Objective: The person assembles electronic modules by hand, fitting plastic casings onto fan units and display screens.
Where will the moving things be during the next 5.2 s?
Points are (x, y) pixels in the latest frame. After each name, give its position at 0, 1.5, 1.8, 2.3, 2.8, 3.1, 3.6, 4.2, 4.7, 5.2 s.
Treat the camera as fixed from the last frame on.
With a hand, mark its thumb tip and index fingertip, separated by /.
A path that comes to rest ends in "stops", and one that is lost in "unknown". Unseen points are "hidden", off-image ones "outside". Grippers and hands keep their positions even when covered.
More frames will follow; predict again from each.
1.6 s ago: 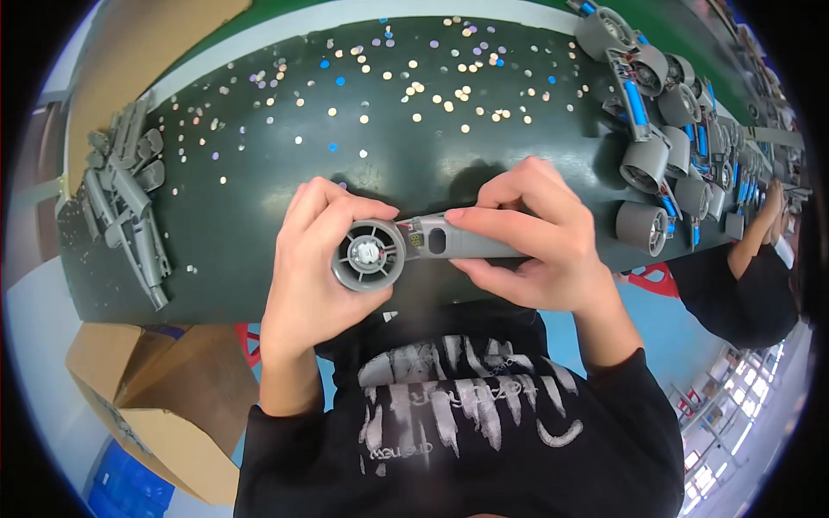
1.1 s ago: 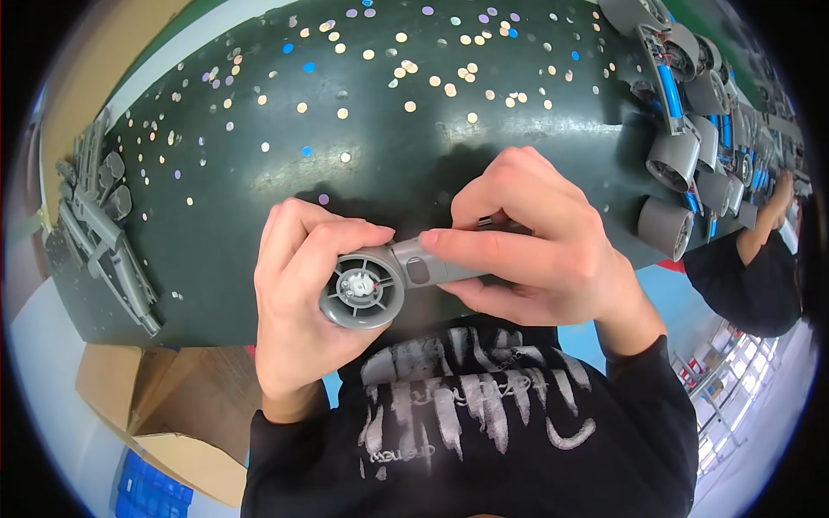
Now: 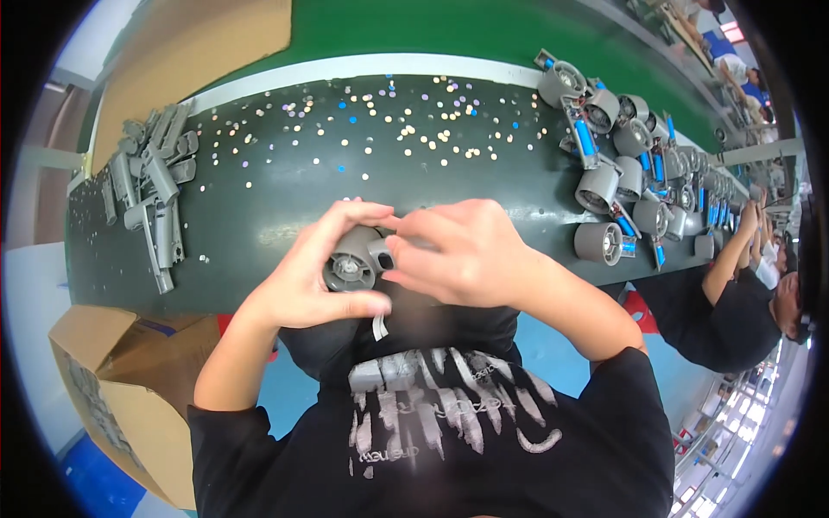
gray handheld fan body: (363, 259) (200, 10) outside outside hidden hidden hidden hidden hidden hidden
gray plastic handle cover: (386, 255) outside outside outside hidden hidden hidden hidden hidden hidden
gray handheld fan body: (604, 243) (604, 243) (586, 240) (381, 241) (323, 254) (325, 256) (323, 263) (308, 277) (299, 276) (300, 283)
gray plastic handle cover: hidden hidden hidden hidden hidden (237, 70) (446, 161) (348, 251) (340, 258) (331, 269)
left hand: (388, 293)/(388, 230) (202, 8)/(196, 10) (404, 52)/(395, 15) (377, 272)/(367, 220) (331, 281)/(300, 238) (326, 283)/(297, 238) (324, 286)/(293, 240) (330, 283)/(297, 240) (331, 283)/(295, 242) (334, 291)/(288, 241)
right hand: (401, 266)/(407, 248) (626, 273)/(641, 258) (603, 269)/(629, 237) (491, 210)/(497, 161) (189, 146)/(176, 138) (242, 90)/(230, 59) (461, 178)/(437, 139) (372, 260)/(338, 224) (362, 266)/(334, 229) (347, 279)/(319, 246)

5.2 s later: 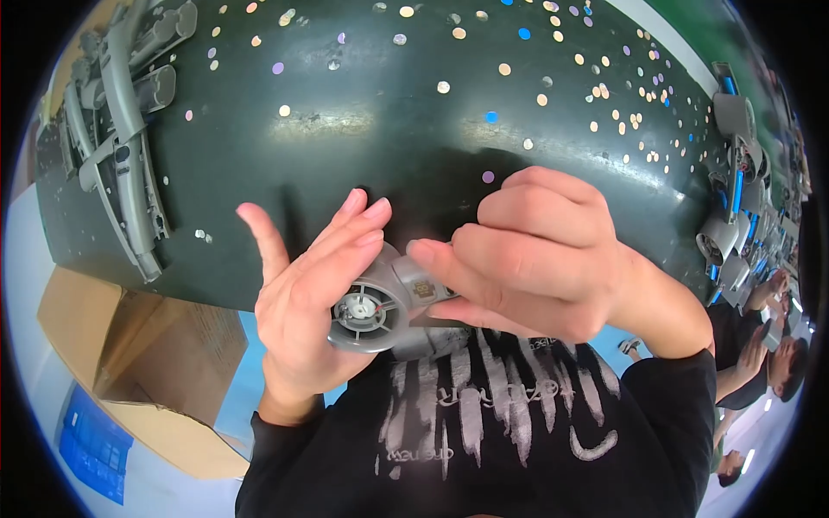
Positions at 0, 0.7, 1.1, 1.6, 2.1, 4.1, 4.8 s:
gray handheld fan body: (382, 300) (305, 232) (385, 270) (540, 340) (511, 186) hidden hidden
gray plastic handle cover: (434, 281) hidden hidden (569, 302) (572, 198) hidden hidden
gray handheld fan body: hidden hidden hidden hidden hidden (781, 185) (335, 266)
left hand: (420, 294)/(365, 233) (326, 324)/(313, 170) (419, 263)/(401, 181) (565, 343)/(589, 318) (547, 356)/(500, 134) (579, 227)/outside (335, 296)/(286, 246)
right hand: (448, 288)/(426, 252) (369, 273)/(378, 236) (456, 361)/(457, 358) (565, 376)/(610, 351) (673, 235)/(604, 255) (769, 233)/(777, 212) (127, 68)/(144, 16)

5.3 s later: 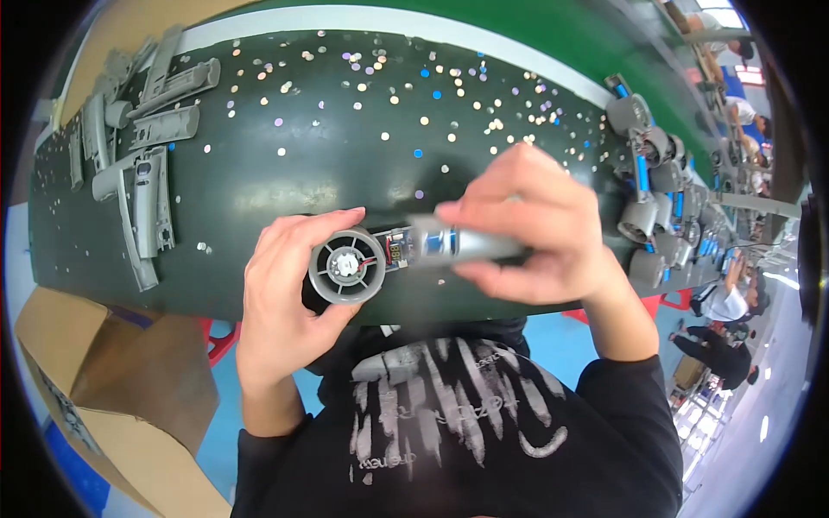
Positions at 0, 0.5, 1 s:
gray handheld fan body: (376, 256) (362, 266) (358, 276)
gray plastic handle cover: (466, 242) (419, 254) (402, 261)
left hand: (356, 286)/(350, 217) (358, 290)/(340, 220) (359, 296)/(334, 231)
right hand: (468, 253)/(446, 204) (435, 265)/(409, 235) (414, 280)/(400, 242)

